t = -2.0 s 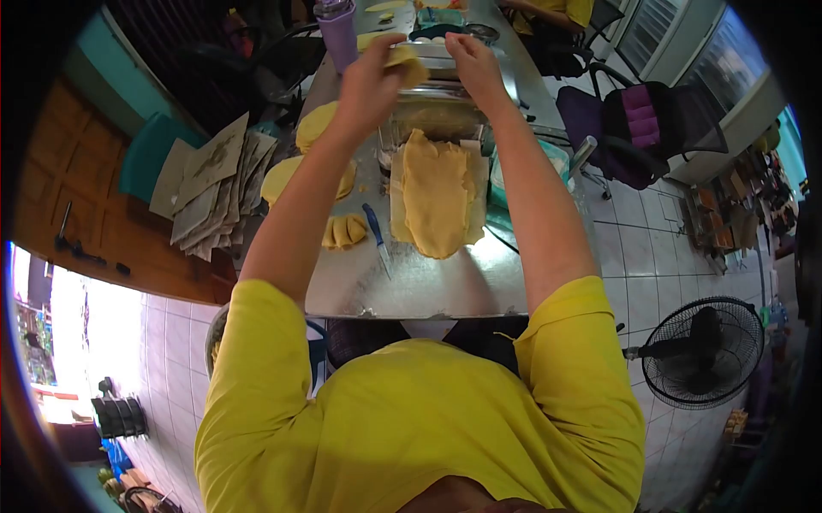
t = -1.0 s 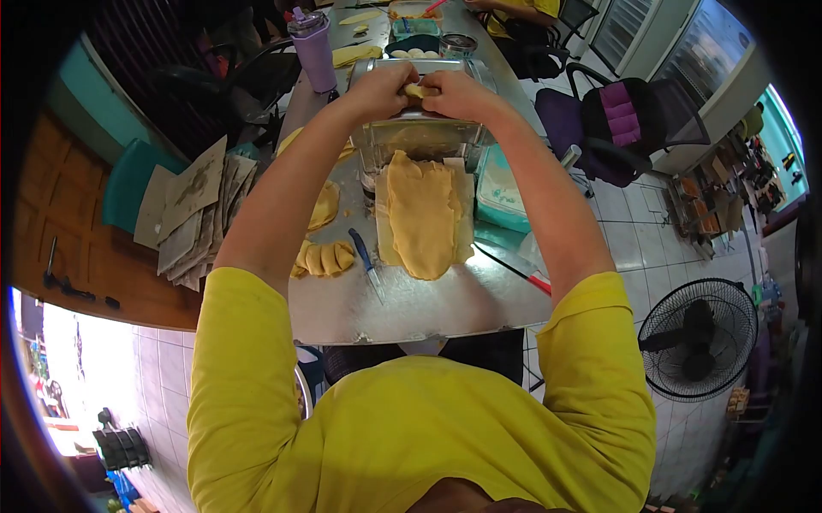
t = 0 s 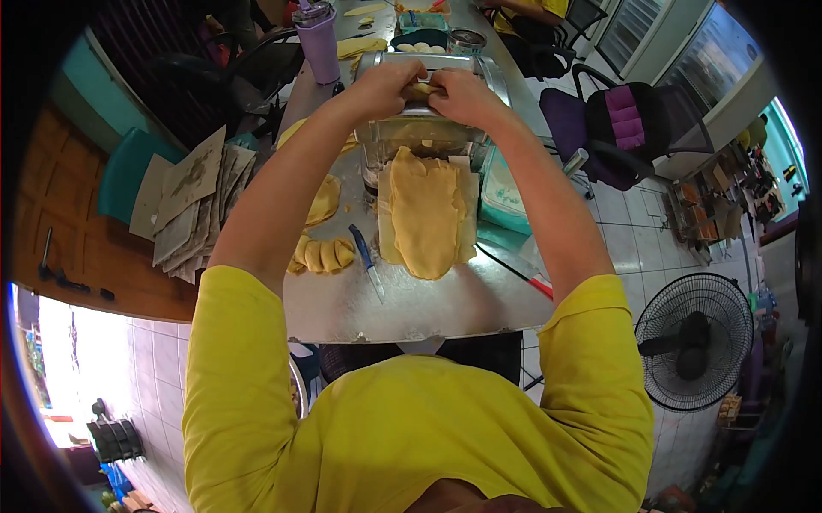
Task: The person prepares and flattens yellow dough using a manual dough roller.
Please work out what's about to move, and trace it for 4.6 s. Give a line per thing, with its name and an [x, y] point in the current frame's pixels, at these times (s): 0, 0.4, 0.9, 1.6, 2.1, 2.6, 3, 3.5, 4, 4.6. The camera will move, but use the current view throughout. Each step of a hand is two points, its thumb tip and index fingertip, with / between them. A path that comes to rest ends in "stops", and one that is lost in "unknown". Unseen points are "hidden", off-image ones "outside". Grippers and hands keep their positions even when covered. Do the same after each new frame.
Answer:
yellow dough piece (sheet): [421, 88] [420, 90] [403, 97] [422, 153] [425, 164] [426, 169] [425, 174] [421, 183] [422, 201] [418, 254]
left hand: [412, 91]/[421, 74] [414, 101]/[418, 80] [425, 136]/[404, 133] [430, 149]/[420, 143] [418, 164]/[418, 159] [421, 179]/[421, 172] [422, 193]/[423, 183] [418, 210]/[418, 198] [414, 236]/[414, 224] [407, 290]/[411, 276]
right hand: [433, 94]/[430, 87] [423, 93]/[427, 86] [412, 92]/[415, 92] [403, 96]/[417, 97] [403, 94]/[417, 94] [405, 94]/[419, 97] [404, 93]/[420, 95] [403, 90]/[417, 85] [398, 88]/[409, 68] [441, 301]/[421, 274]

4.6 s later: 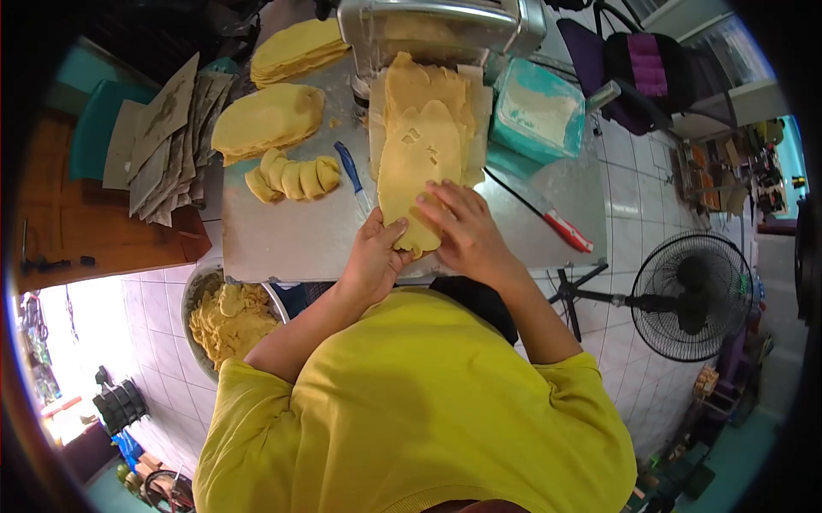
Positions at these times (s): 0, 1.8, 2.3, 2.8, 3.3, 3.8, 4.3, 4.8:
yellow dough piece (sheet): [419, 177] [466, 15] outside outside outside outside outside outside
left hand: [404, 220]/[409, 203] outside outside outside outside outside [454, 62]/[450, 48] [437, 34]/[405, 27]
right hand: [444, 233]/[421, 201] outside outside outside outside outside outside outside

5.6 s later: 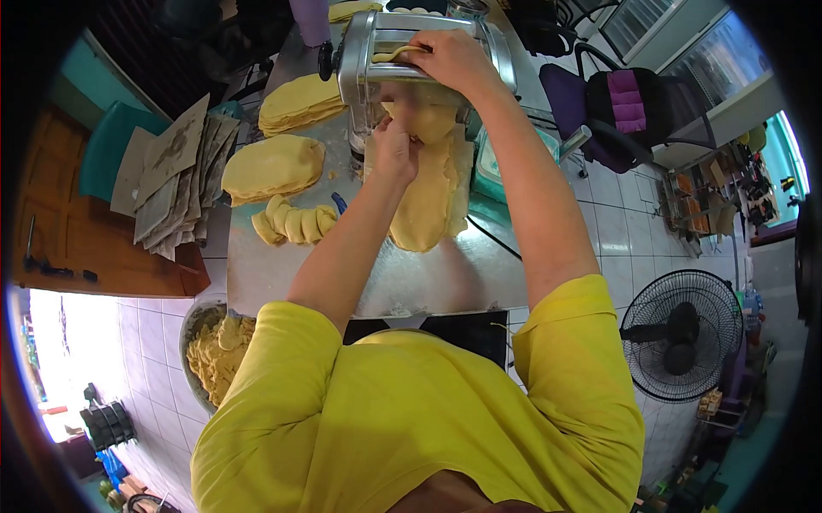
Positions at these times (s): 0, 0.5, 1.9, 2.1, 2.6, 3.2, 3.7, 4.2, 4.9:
yellow dough piece (sheet): [421, 121] [419, 131] [411, 153] [406, 163] [407, 184] stops
yellow dough chunk: [267, 228] [267, 228] [267, 228] [267, 228] [267, 228] [262, 235] [258, 241] [285, 246] [319, 274]
left hand: [411, 106]/[407, 102] [419, 122]/[419, 116] [410, 182]/[404, 165] [409, 193]/[409, 179] [413, 223]/[402, 203] [278, 220]/[262, 210] [254, 238]/[246, 229] [288, 244]/[277, 227] [325, 271]/[321, 248]
right hand: [403, 55]/[414, 47] [407, 52]/[414, 45] [391, 47]/[409, 23] [398, 43]/[414, 29] [400, 44]/[416, 28] [397, 45]/[415, 28] [393, 45]/[413, 32] [329, 228]/[324, 192] [347, 284]/[325, 260]

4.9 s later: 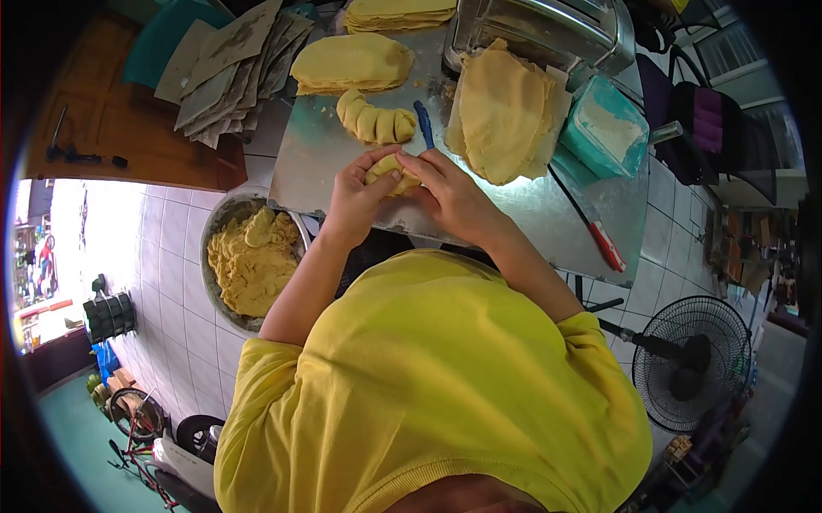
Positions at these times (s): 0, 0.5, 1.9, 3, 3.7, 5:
yellow dough chunk: [390, 174] [378, 190] [331, 166] [517, 141] [609, 103] outside
left hand: [398, 173]/[397, 150] [388, 179]/[401, 172] [327, 159]/[346, 144] [526, 157]/[514, 150] [530, 79]/[530, 56] outside
right hand: [419, 193]/[404, 160] [401, 194]/[380, 167] [370, 138]/[353, 116] [539, 150]/[538, 140] [616, 105]/[615, 99] outside

